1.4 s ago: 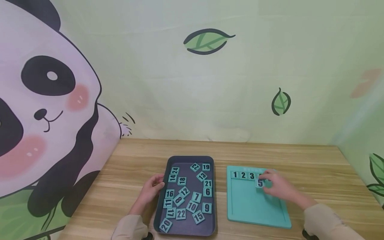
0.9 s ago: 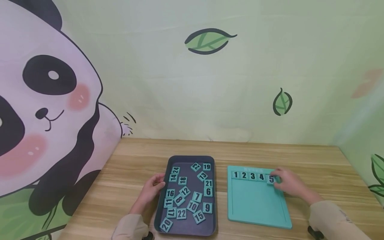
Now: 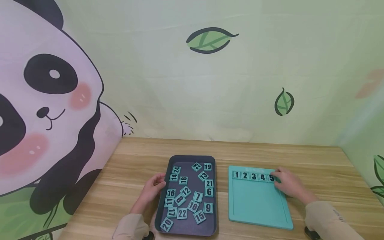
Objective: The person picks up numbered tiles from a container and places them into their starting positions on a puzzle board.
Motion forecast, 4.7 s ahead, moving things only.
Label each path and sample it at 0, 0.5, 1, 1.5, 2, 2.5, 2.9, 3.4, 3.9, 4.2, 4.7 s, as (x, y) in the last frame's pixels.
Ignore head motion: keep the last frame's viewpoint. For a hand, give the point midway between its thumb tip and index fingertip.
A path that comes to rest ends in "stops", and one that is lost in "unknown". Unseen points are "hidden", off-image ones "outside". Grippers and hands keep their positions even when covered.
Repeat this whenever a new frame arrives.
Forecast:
teal number 6 tile: (209, 192) (209, 192) (209, 192) (209, 192) (209, 192) (209, 192) (208, 192) (207, 192) (212, 184) (225, 178) (238, 181)
right hand: (264, 174) (251, 172) (232, 175) (216, 182) (206, 186) (204, 187) (203, 187) (202, 187) (208, 178) (220, 174) (232, 175)

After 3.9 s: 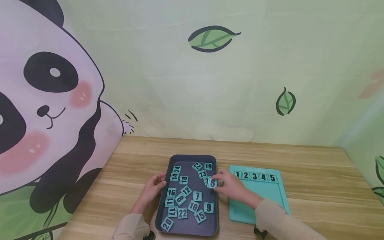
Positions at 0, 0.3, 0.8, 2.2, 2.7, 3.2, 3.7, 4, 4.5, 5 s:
teal number 6 tile: (212, 184) (226, 178) (238, 180) hidden (238, 182) stops
teal number 7 tile: (197, 196) (197, 196) (197, 196) (197, 196) (197, 196) (197, 196) (199, 191) (210, 187) (232, 180) (247, 181)
right hand: (209, 178) (220, 173) (232, 175) (221, 175) (201, 184) (195, 190) (197, 185) (207, 182) (226, 175) (240, 176)

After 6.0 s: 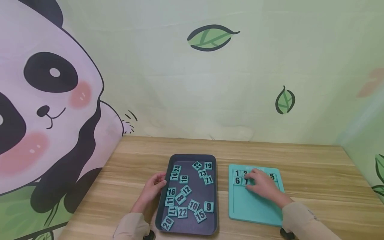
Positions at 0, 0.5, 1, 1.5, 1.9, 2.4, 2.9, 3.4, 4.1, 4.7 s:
teal number 8 tile: (180, 198) (180, 198) (180, 198) (180, 198) (179, 198) (180, 196) (182, 195) (186, 194) (219, 185) (250, 179)
right hand: (237, 177) (225, 175) (202, 181) (186, 195) (179, 199) (180, 194) (181, 191) (184, 188) (216, 179) (244, 174)

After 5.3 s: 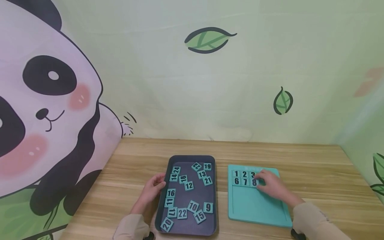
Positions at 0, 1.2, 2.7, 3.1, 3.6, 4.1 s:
teal number 9 tile: (208, 207) (208, 207) (207, 203) (213, 195) (239, 181) (258, 176)
right hand: (247, 177) (219, 182) (203, 197) (209, 189) (232, 176) (250, 171)

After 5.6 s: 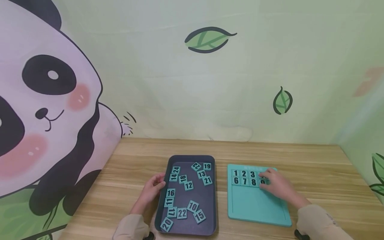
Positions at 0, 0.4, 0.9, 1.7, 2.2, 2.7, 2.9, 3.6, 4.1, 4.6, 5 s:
teal number 10 tile: (193, 206) (193, 206) (193, 206) (193, 206) (192, 206) (192, 206) (192, 203) (220, 192) (246, 182) (263, 179) (271, 182)
right hand: (251, 175) (243, 172) (221, 170) (194, 188) (188, 198) (188, 200) (188, 197) (214, 186) (237, 178) (253, 174) (261, 176)

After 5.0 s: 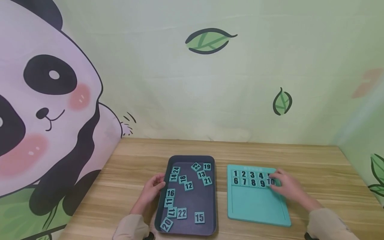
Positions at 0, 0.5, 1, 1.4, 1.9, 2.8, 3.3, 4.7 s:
teal number 11 tile: (169, 203) (169, 203) (169, 203) (169, 203) (169, 203) (169, 203) (169, 203) (185, 202)
right hand: (260, 176) (262, 178) (262, 179) (252, 175) (230, 177) (188, 190) (172, 204) (184, 194)

